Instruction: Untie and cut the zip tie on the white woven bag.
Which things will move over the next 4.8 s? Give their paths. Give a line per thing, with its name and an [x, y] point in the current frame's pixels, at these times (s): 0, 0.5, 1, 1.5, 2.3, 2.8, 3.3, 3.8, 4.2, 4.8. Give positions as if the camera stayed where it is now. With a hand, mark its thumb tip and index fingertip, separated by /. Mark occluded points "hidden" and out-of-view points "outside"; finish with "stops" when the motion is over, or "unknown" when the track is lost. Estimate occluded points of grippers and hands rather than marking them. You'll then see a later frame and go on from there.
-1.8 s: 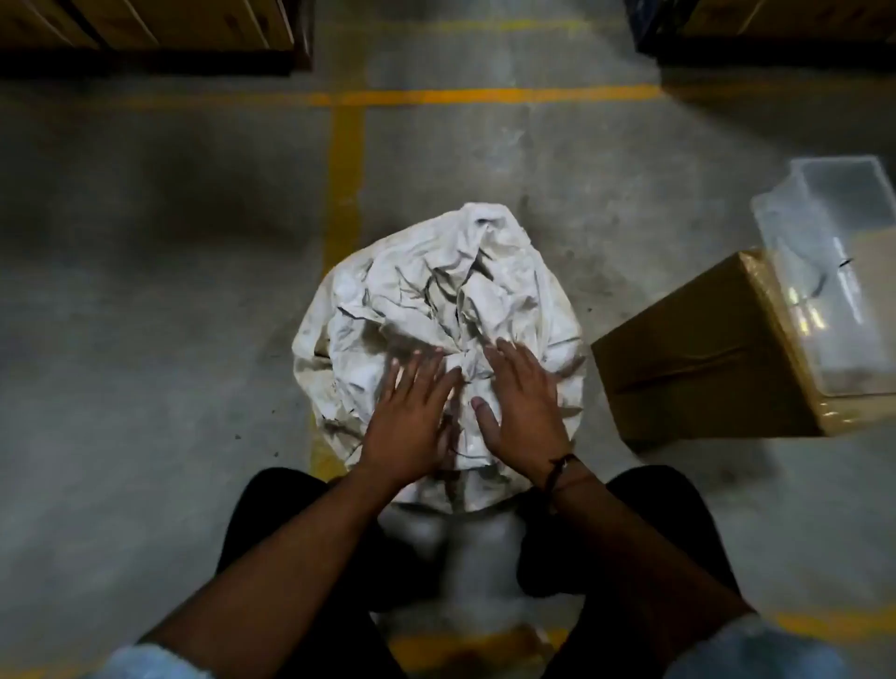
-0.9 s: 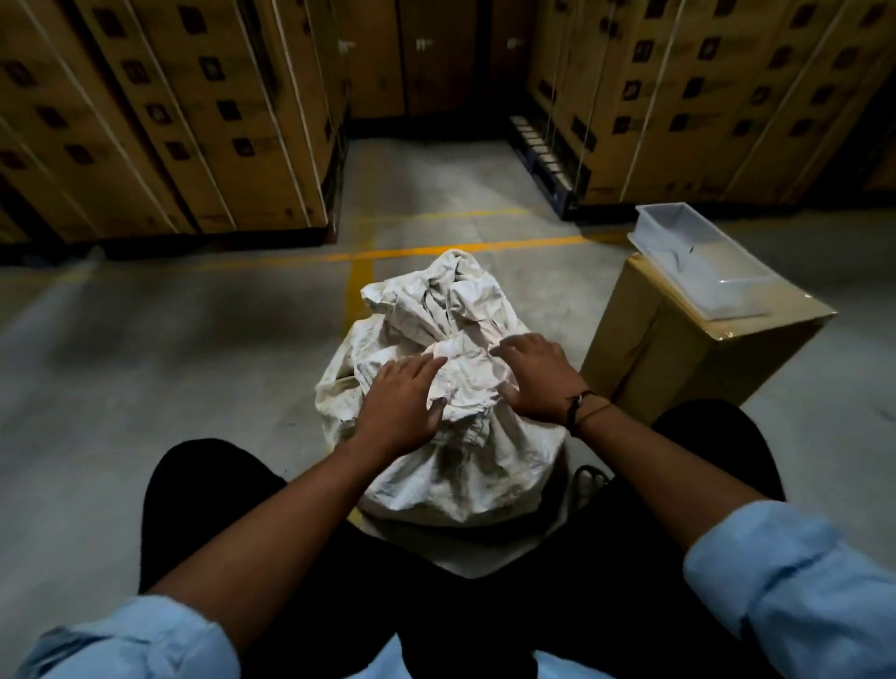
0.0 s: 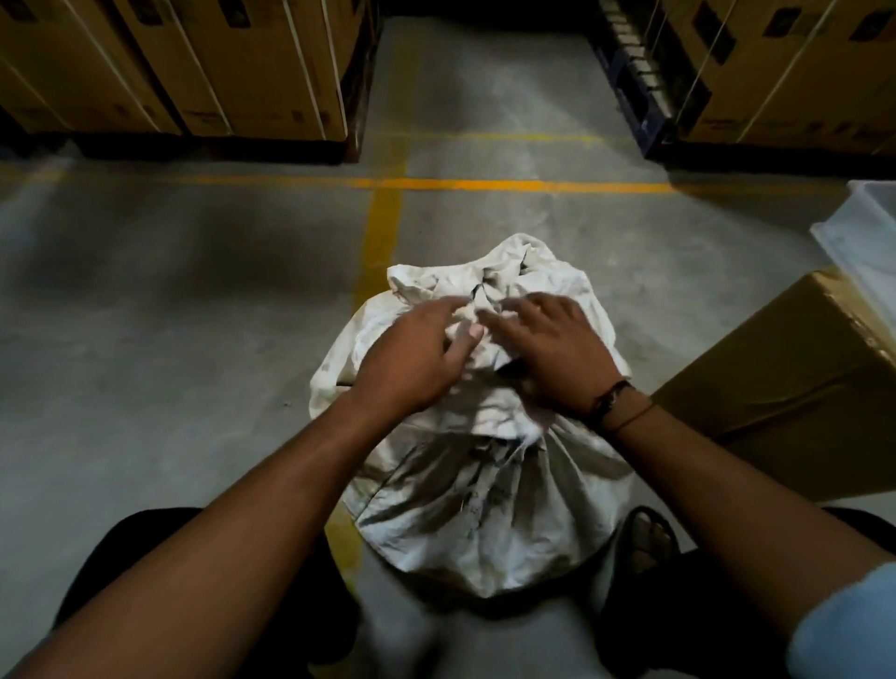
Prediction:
white woven bag: [473, 420] [474, 420] [479, 416] [471, 401] [473, 428] [475, 415] [470, 414] [481, 420] [474, 418] [481, 438]
black zip tie: hidden hidden hidden hidden [502, 393] hidden hidden hidden hidden [521, 393]
left hand: [475, 324]/[468, 301] [506, 405]/[524, 376] [483, 323]/[475, 281] [549, 351]/[566, 325] [448, 350]/[428, 333] [511, 363]/[510, 316] [506, 366]/[518, 328] [516, 295]/[503, 300] [516, 308]/[503, 287] [495, 439]/[492, 431]
right hand: [506, 372]/[488, 310] [520, 318]/[514, 269] [525, 366]/[547, 307] [402, 473]/[397, 431] [509, 407]/[504, 370] [505, 377]/[502, 374] [508, 348]/[529, 363] [503, 364]/[518, 398] [481, 392]/[504, 354] [540, 399]/[540, 367]

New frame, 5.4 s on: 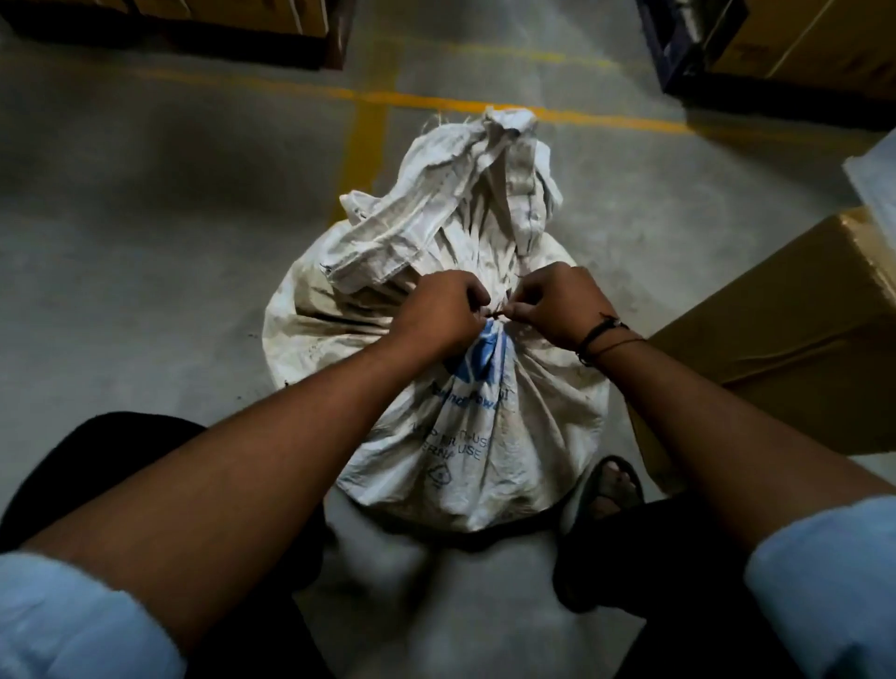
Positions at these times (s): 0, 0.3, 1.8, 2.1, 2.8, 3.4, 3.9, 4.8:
black zip tie: [494, 314] [503, 312] [470, 311] [470, 319] [465, 321] [482, 316] [481, 318] [487, 327]
left hand: [483, 318]/[488, 303] [464, 323]/[474, 306] [451, 306]/[451, 317] [446, 322]/[439, 323] [444, 327]/[439, 334] [460, 311]/[479, 316] [470, 305]/[479, 312] [467, 341]/[467, 338]
right hand: [504, 311]/[514, 312] [543, 310]/[554, 322] [500, 304]/[470, 285] [486, 321]/[477, 292] [480, 318]/[475, 291] [491, 315]/[481, 289] [494, 316]/[483, 290] [497, 330]/[481, 300]

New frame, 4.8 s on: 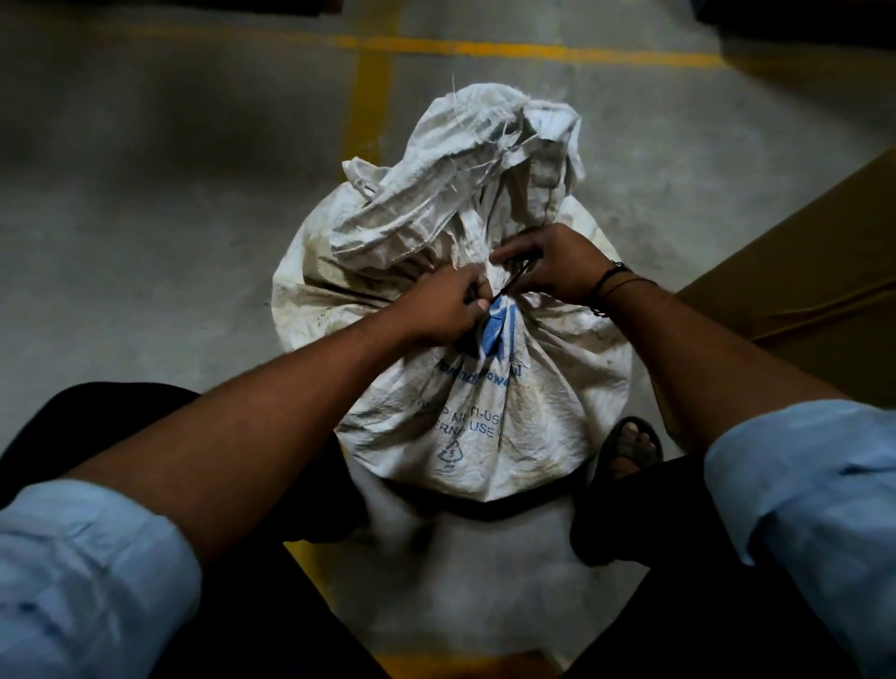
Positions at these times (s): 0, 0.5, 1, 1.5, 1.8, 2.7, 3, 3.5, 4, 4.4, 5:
black zip tie: [504, 288] [504, 284] [506, 280] [505, 280] [504, 280] [499, 285] [501, 286] [498, 286] [497, 286] [496, 286] [514, 271]
left hand: [483, 303]/[483, 300] [489, 297]/[486, 303] [489, 296]/[479, 300] [490, 290]/[469, 300] [491, 292]/[474, 304] [492, 291]/[473, 304] [497, 290]/[478, 301] [491, 293]/[472, 299] [482, 290]/[465, 299] stops
right hand: [514, 291]/[498, 260] [513, 286]/[495, 256] [513, 286]/[497, 254] [514, 287]/[498, 253] [510, 284]/[497, 252] [505, 286]/[496, 254] [506, 287]/[496, 254] [504, 286]/[495, 253] [503, 284]/[496, 253] [501, 285]/[495, 252] [542, 259]/[523, 252]

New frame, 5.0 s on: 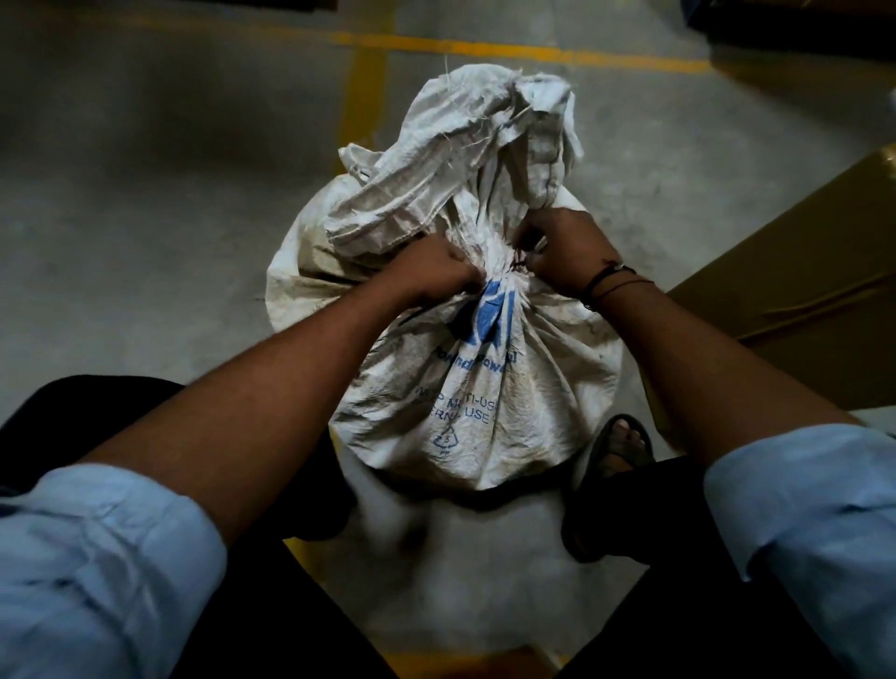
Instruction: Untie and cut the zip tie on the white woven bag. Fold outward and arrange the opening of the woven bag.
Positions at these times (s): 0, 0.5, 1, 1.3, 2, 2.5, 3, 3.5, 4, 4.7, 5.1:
black zip tie: [510, 266] [512, 264] [506, 253] [495, 250] [523, 260] [513, 253] [526, 186] [563, 159] [866, 42] outside hidden
left hand: [481, 282]/[464, 291] [484, 280]/[458, 286] [495, 285]/[500, 261] [496, 257]/[490, 261] [495, 267]/[495, 262] [516, 281]/[520, 246] [525, 216]/[525, 222] [598, 167]/[591, 201] outside/[845, 61] outside outside
right hand: [537, 254]/[519, 247] [527, 265]/[518, 257] [512, 238]/[511, 236] [495, 230]/[487, 227] [544, 260]/[533, 242] [518, 242]/[536, 244] [550, 167]/[548, 180] [614, 211]/[615, 228] outside outside outside

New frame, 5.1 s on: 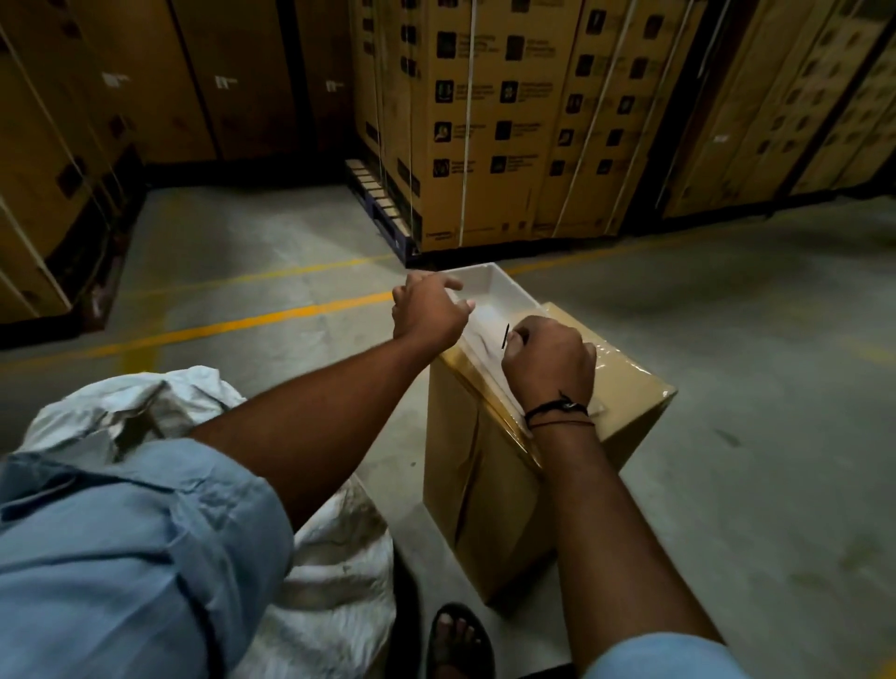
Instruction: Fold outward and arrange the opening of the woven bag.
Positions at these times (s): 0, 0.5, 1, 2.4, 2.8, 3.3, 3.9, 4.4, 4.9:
white woven bag: [210, 518] [210, 518] [56, 655] outside outside outside outside outside outside
left hand: [471, 296]/[457, 281] [248, 390]/[254, 382] outside [25, 567]/outside outside outside outside outside outside
right hand: [520, 328]/[518, 332] [255, 366]/[260, 367] [55, 440]/[62, 421] [82, 471]/[63, 441] outside/[14, 571] [19, 588]/outside [46, 567]/[5, 472] [94, 527]/[56, 461] outside/[31, 445]

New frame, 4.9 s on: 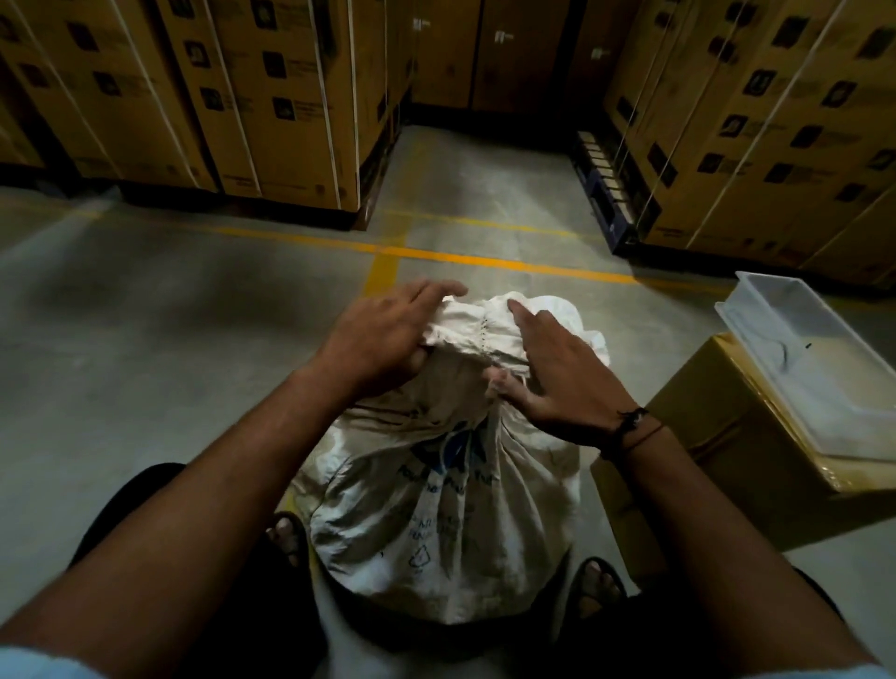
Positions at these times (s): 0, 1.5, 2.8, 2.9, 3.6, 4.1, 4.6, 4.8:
left hand: [435, 339]/[461, 288] [445, 382]/[468, 338] [389, 323]/[418, 295] [393, 324]/[423, 298] [396, 343]/[420, 273] [473, 438]/[468, 371] [423, 381]/[469, 351] [426, 387]/[456, 351]
right hand: [487, 374]/[515, 303] [479, 422]/[476, 346] [530, 418]/[526, 372] [525, 435]/[516, 375] [534, 413]/[513, 367] [492, 408]/[486, 370] [479, 435]/[471, 373] [474, 461]/[495, 379]

